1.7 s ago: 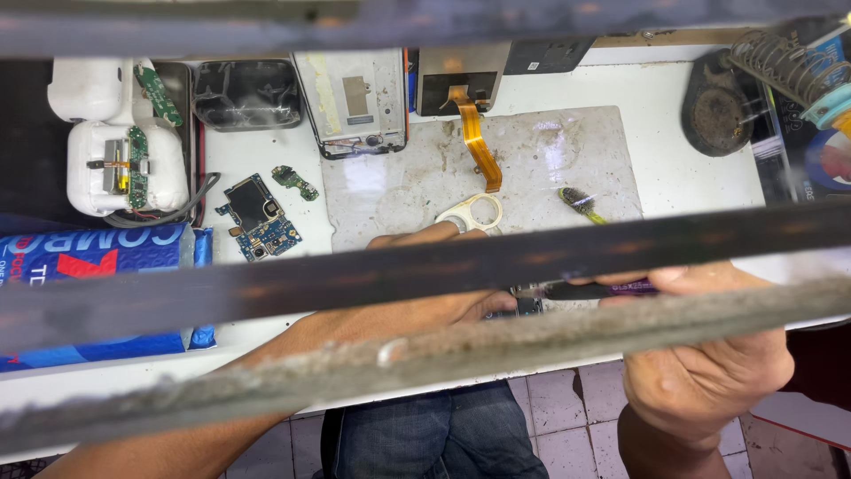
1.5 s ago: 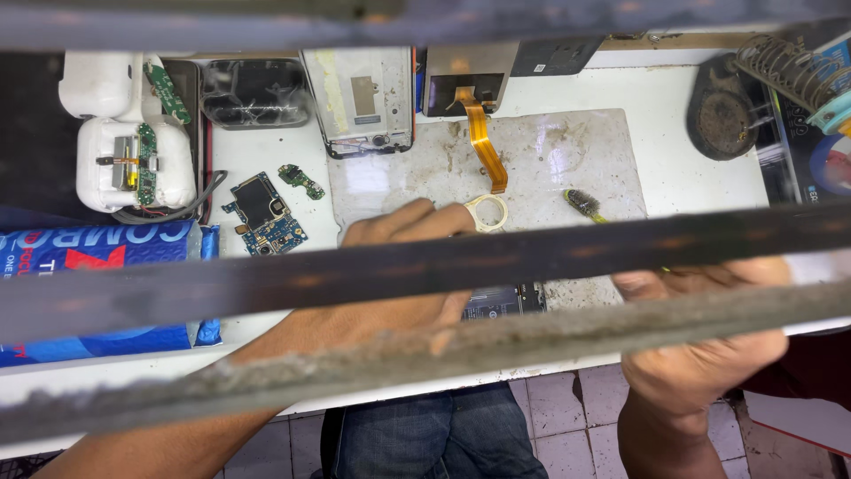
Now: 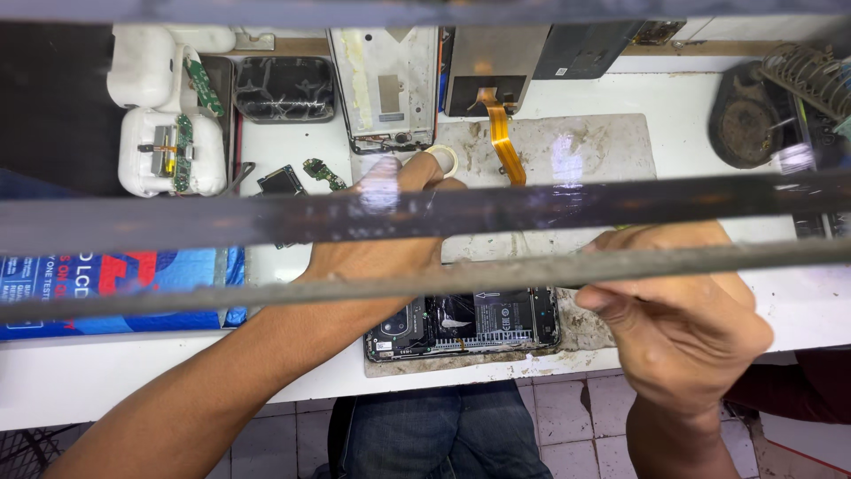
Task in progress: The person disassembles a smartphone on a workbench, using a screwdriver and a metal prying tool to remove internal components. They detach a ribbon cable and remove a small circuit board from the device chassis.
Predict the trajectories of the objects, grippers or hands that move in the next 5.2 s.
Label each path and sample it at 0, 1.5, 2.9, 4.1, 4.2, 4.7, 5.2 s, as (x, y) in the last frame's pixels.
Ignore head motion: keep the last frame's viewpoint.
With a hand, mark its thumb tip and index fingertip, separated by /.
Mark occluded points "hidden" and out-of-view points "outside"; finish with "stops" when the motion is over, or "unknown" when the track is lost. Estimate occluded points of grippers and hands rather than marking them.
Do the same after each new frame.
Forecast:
opened black smartphone: (461, 321) (462, 317) (469, 313) (468, 311) (465, 316) (481, 288) (540, 329)
left hand: (456, 222)/(447, 196) (497, 263)/(495, 253) (457, 240)/(450, 238) (493, 274)/(509, 272) (473, 261)/(486, 268) (470, 248)/(461, 243) (524, 305)/(526, 282)
right hand: (595, 280)/(605, 252) (643, 246)/(676, 233) (595, 267)/(611, 223) (628, 251)/(676, 211) (638, 250)/(689, 207) (637, 286)/(691, 246) (700, 342)/(705, 316)

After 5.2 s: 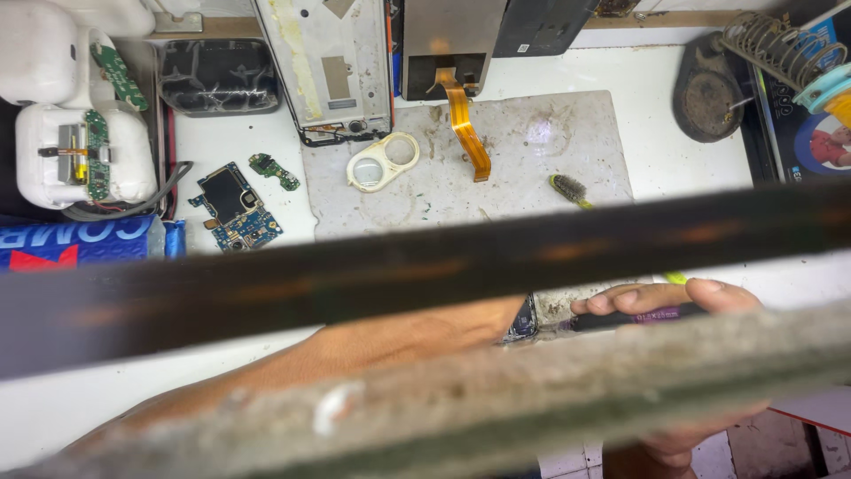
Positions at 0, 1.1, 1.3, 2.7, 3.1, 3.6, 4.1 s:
purple and black screwdriver: (638, 317) (581, 314) (556, 343) (656, 288) (651, 287) (664, 277) (636, 274)
opened black smartphone: (516, 319) (419, 295) (426, 298) (426, 298) (440, 300) (414, 275) hidden
left hand: (498, 296)/(499, 272) (496, 272)/(473, 261) (411, 219)/(400, 220) (531, 327)/(512, 318) (535, 313)/(528, 292) (526, 315)/(514, 301) (581, 301)/(580, 293)
right hand: (675, 322)/(679, 294) (598, 339)/(605, 311) (587, 350)/(596, 327) (623, 292)/(702, 252) (620, 292)/(692, 248) (626, 286)/(696, 235) (623, 285)/(656, 230)

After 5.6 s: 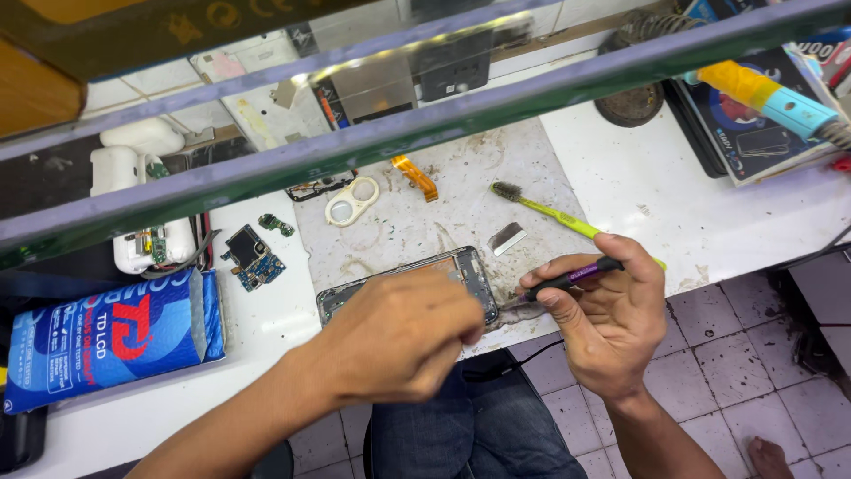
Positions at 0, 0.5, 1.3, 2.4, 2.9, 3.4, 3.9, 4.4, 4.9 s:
purple and black screwdriver: (565, 279) (520, 286) (381, 317) (429, 342) (522, 304) (622, 213) (542, 215) (483, 235) (483, 235)
opened black smartphone: (407, 299) (402, 307) (397, 312) (396, 313) (403, 306) (407, 303) (397, 308) (392, 309) (390, 309)
left hand: (458, 342)/(464, 334) (452, 343)/(450, 326) (447, 338)/(447, 311) (467, 342)/(468, 311) (497, 327)/(485, 315) (377, 267)/(393, 226) (470, 344)/(437, 252) (465, 348)/(431, 271) (462, 350)/(430, 275)
right hand: (551, 287)/(602, 234) (547, 294)/(596, 241) (517, 319)/(516, 284) (516, 331)/(525, 283) (564, 296)/(581, 262) (639, 211)/(689, 207) (574, 224)/(585, 217) (486, 250)/(492, 228) (496, 275)/(494, 240)

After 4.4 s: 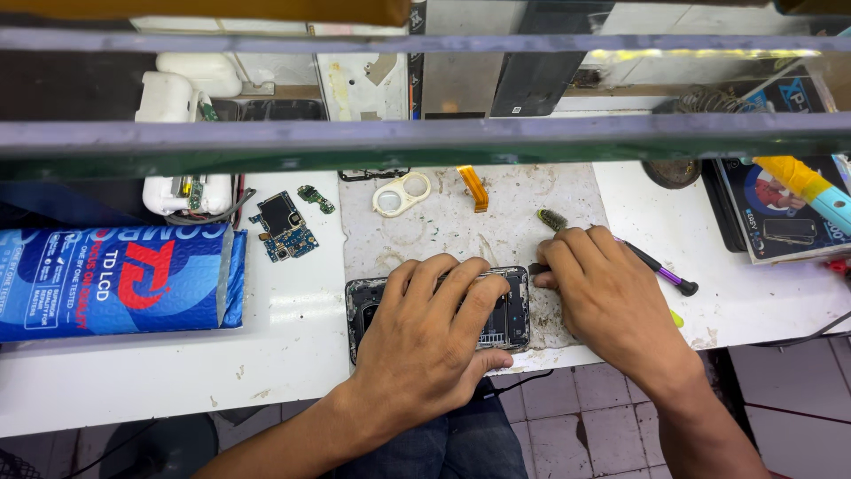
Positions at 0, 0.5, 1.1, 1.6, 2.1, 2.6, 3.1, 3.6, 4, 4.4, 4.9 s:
lime green toothbrush: (558, 225) (558, 225) (558, 225) (558, 225) (558, 225) (558, 225) (582, 238) (599, 248) (609, 253) (618, 262) (618, 262)
thin metal prying blade: (539, 270) (549, 282) (527, 272) (528, 271) (528, 269) (529, 268) (520, 264) (523, 268) (550, 262) hidden hidden
left hand: (509, 369)/(498, 286) (506, 370)/(497, 289) (505, 369)/(499, 294) (505, 365)/(498, 296) (507, 364)/(500, 298) (508, 361)/(499, 302) (514, 369)/(506, 269) (515, 360)/(518, 274) (514, 362)/(519, 275) (519, 362)/(510, 273) (518, 358)/(501, 269)
right hand: (538, 277)/(548, 257) (544, 303)/(547, 269) (558, 265)/(529, 254) (562, 271)/(529, 256) (565, 270)/(530, 256) (557, 253)/(525, 252) (524, 254)/(516, 269) (523, 254)/(515, 269) (543, 276)/(546, 251) (515, 304)/(526, 274) (513, 301)/(509, 272)

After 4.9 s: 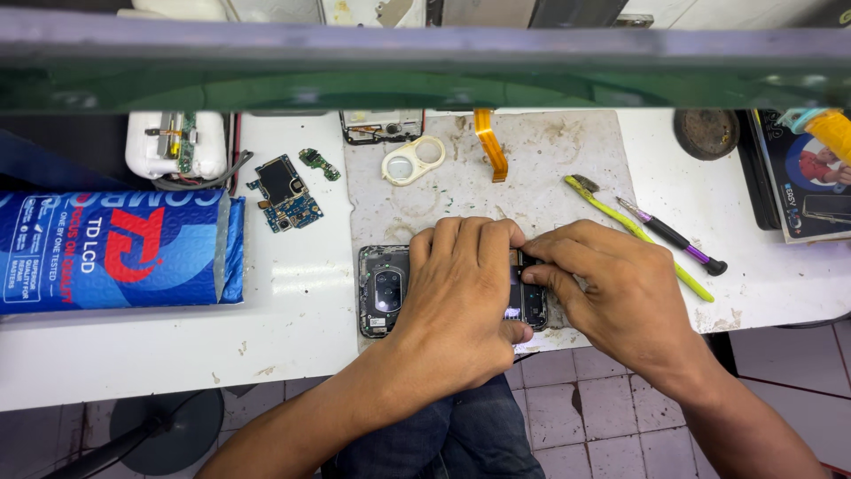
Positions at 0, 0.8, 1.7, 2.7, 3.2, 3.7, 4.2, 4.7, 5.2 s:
thin metal prying blade: hidden hidden hidden (540, 248) (538, 249) (544, 262) (540, 269) (544, 267) (585, 236)
opened black smartphone: (452, 290) (452, 292) (450, 292) (475, 285) (473, 281) (471, 287) (470, 288) stops
left hand: (529, 337)/(515, 242) (525, 338)/(506, 247) (525, 341)/(528, 249) (537, 342)/(546, 251) stops
right hand: (526, 276)/(524, 246) (521, 277)/(530, 244) (558, 238)/(543, 208) (569, 255)/(565, 243) (561, 254)/(557, 247) (563, 262)/(566, 263) (562, 267)/(573, 272) (573, 267)/(573, 267) (566, 276)/(566, 256)

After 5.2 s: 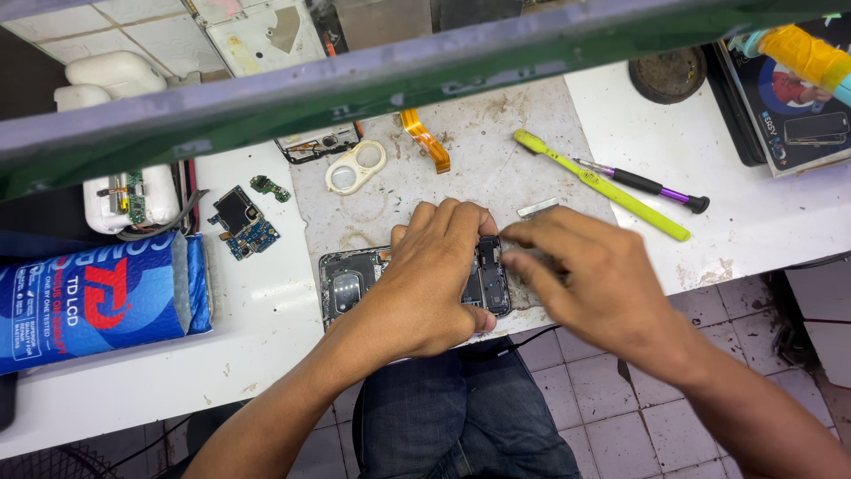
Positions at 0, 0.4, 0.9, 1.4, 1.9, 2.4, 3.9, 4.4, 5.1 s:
small black plastic cover module: (493, 275) (493, 275) (493, 275) (493, 275) (497, 277) (505, 270) (496, 288) (508, 273) (514, 261)
left hand: (492, 331)/(488, 234) (491, 329)/(487, 234) (481, 322)/(482, 237) (499, 348)/(490, 230) (497, 344)/(488, 237) (489, 340)/(463, 226) (473, 316)/(423, 215) (466, 324)/(441, 250) (474, 321)/(449, 230)
right hand: (513, 254)/(511, 234) (506, 254)/(509, 249) (555, 334)/(567, 341) (518, 264)/(514, 229) (486, 274)/(504, 248) (491, 264)/(502, 243) (511, 305)/(471, 282) (522, 300)/(498, 271) (513, 305)/(500, 230)

